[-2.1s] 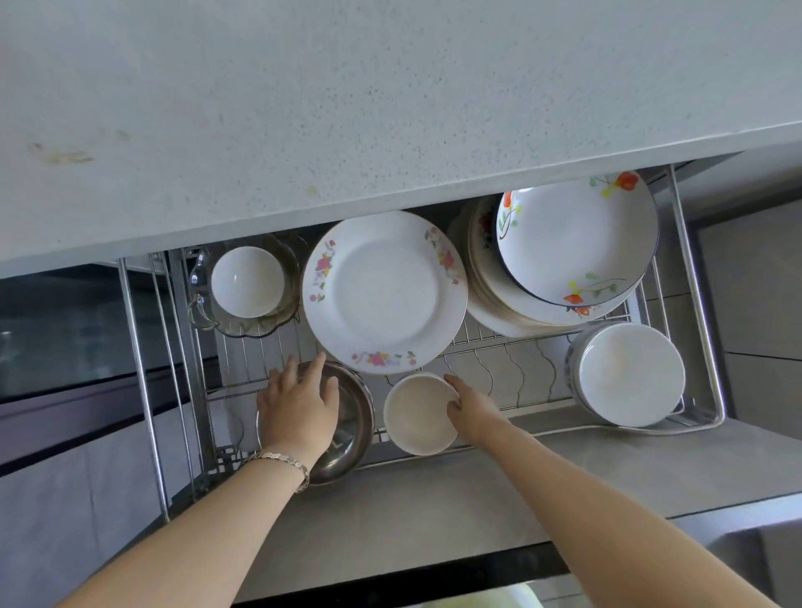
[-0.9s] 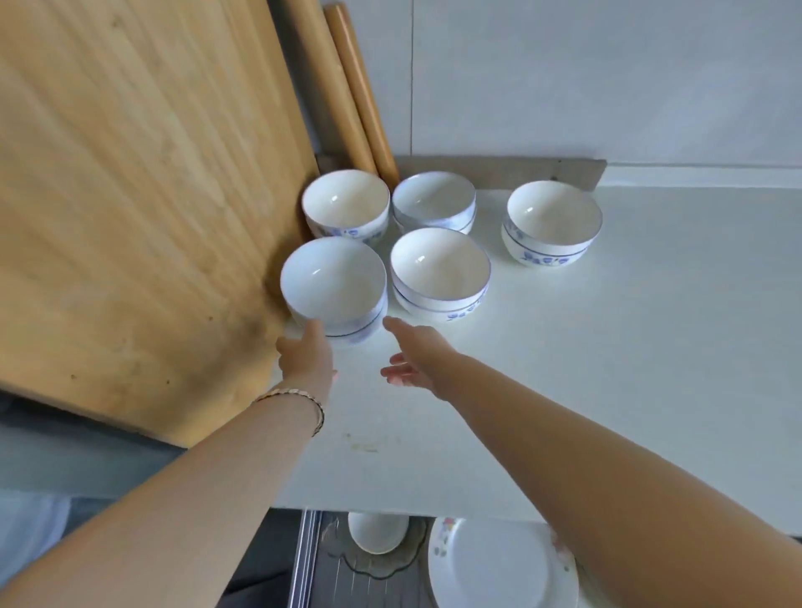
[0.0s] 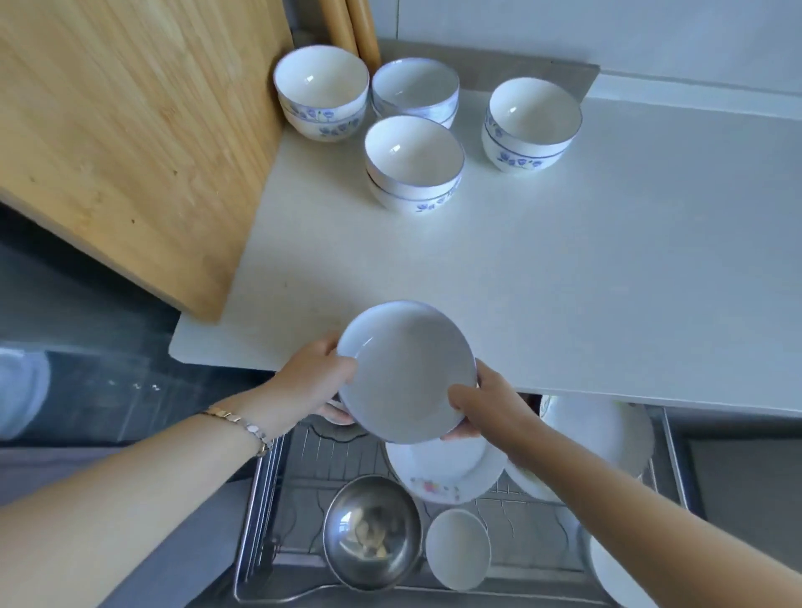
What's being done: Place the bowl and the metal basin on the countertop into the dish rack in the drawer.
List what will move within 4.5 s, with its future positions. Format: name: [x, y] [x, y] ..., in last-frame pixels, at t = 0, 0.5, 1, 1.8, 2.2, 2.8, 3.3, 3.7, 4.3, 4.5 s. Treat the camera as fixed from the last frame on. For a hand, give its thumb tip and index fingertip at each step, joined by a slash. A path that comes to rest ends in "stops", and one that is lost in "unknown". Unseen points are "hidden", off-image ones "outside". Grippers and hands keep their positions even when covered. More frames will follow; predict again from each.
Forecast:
stack of pale blue bowls: [406, 371] [389, 550] [372, 541] [371, 542] [372, 543] [372, 541] [377, 540] [381, 519] stops
left hand: [349, 371]/[368, 342] [339, 551]/[354, 515] [324, 543]/[337, 506] [328, 530]/[335, 524] [340, 524]/[330, 524] [343, 516]/[342, 486] [355, 526]/[349, 490] [369, 395]/[382, 404] [347, 229]/[356, 226] [363, 207]/[354, 213]
right hand: [451, 402]/[432, 370] [434, 563]/[418, 511] [413, 553]/[411, 503] [416, 542]/[412, 512] [418, 537]/[414, 520] [417, 532]/[412, 505] [415, 529]/[419, 510] [454, 444]/[455, 459] [427, 180]/[435, 194] [440, 202]/[438, 200]

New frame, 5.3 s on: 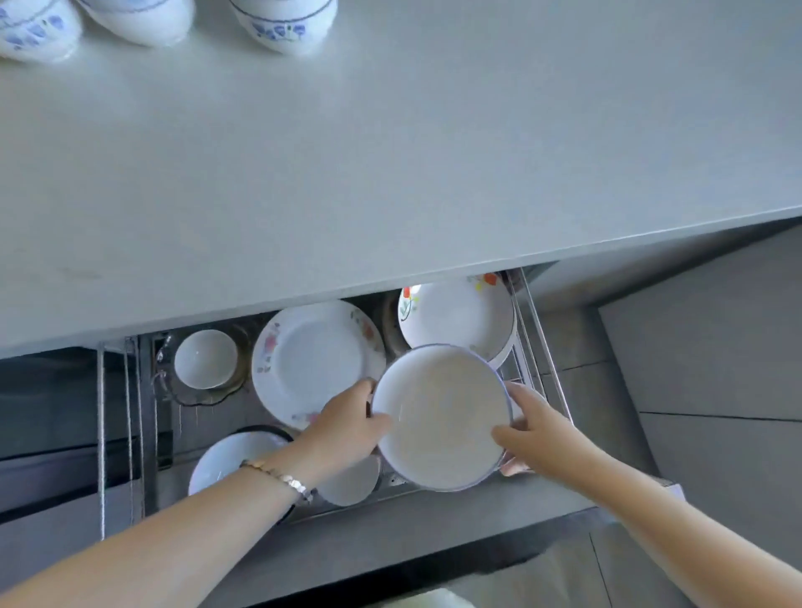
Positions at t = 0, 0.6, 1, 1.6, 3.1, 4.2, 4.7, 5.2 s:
stack of white blue-flowered bowls: [441, 417] [432, 440] [425, 441] [426, 430] stops
stack of pale blue-rimmed bowls: [140, 18] hidden hidden hidden [149, 48] [519, 428] stops
left hand: [384, 413]/[388, 405] [397, 418]/[399, 416] [391, 415]/[396, 411] [406, 380]/[410, 378] [66, 89]/[83, 96] [471, 417]/[471, 395] [479, 415]/[476, 405] [481, 410]/[480, 391]
right hand: [497, 429]/[476, 388] [476, 425]/[471, 417] [470, 423]/[463, 420] [450, 403]/[442, 396] [190, 89]/[182, 84] [564, 414]/[537, 393] [572, 423]/[557, 394] [554, 419]/[542, 390]

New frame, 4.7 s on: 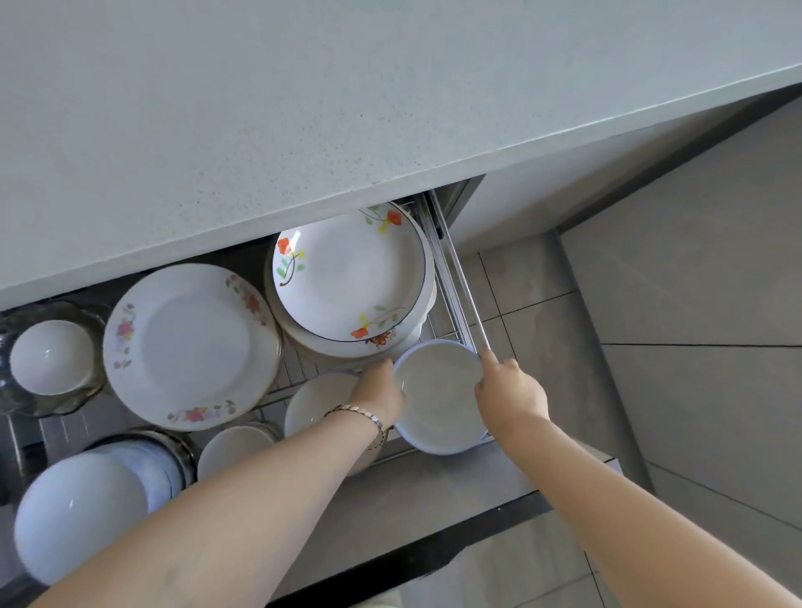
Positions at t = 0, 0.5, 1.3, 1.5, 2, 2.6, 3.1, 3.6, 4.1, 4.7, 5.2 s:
stack of white blue-flowered bowls: outside outside outside outside outside outside outside outside [310, 446] [326, 435] [312, 440]
left hand: [393, 388]/[394, 375] [395, 383]/[397, 357] [383, 384]/[391, 351] [388, 384]/[391, 350] [107, 189]/[132, 217] outside outside outside [246, 436]/[257, 429] [272, 422]/[283, 408] [202, 371]/[222, 378]
right hand: [501, 387]/[488, 352] [482, 382]/[470, 349] [491, 405]/[473, 368] [478, 398]/[477, 361] [199, 188]/[215, 190] outside outside [186, 295]/[110, 273] [369, 446]/[364, 415] [390, 446]/[382, 457] [304, 370]/[328, 381]

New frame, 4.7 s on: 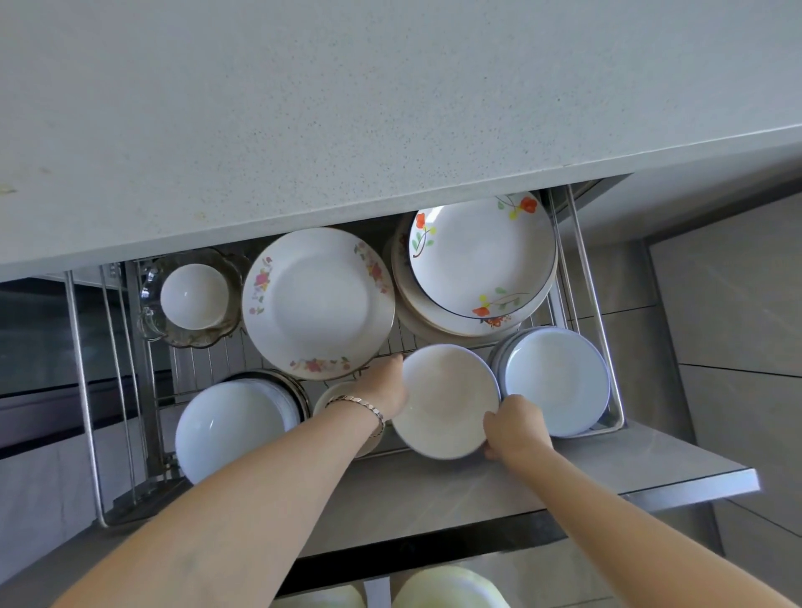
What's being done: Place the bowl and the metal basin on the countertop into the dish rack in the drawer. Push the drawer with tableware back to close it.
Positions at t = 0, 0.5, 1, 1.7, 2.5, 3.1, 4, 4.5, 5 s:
stack of white blue-flowered bowls: outside outside outside outside [260, 216] [442, 413] stops
left hand: [392, 382]/[397, 371] [360, 323]/[371, 332] outside outside [149, 259]/[176, 227] [380, 407]/[378, 407] [398, 401]/[389, 378] [272, 485]/[285, 488] outside/[280, 584]
right hand: [499, 422]/[494, 430] [453, 335]/[468, 350] outside outside [356, 233]/[315, 214] [493, 441]/[477, 393] [502, 405]/[506, 377] [514, 492]/[500, 499] [475, 562]/[479, 551]

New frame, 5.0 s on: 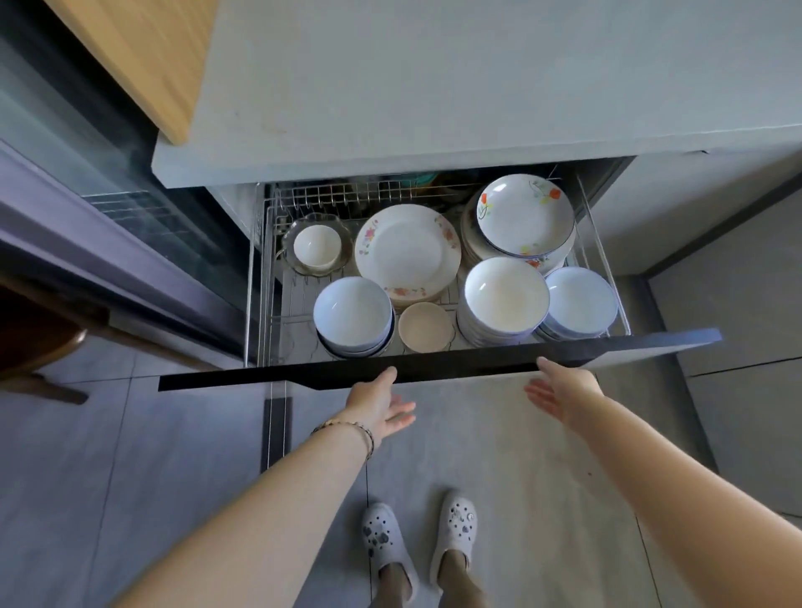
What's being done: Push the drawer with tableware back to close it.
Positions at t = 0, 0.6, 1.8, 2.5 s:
drawer with wire dish rack: [432, 288] [435, 280] [422, 196] [442, 180]
left hand: [398, 372]/[393, 382] [397, 365]/[392, 371] [376, 208]/[383, 214] [402, 184]/[408, 171]
right hand: [532, 362]/[532, 370] [527, 349]/[540, 357] [494, 183]/[499, 187] [507, 197]/[498, 208]

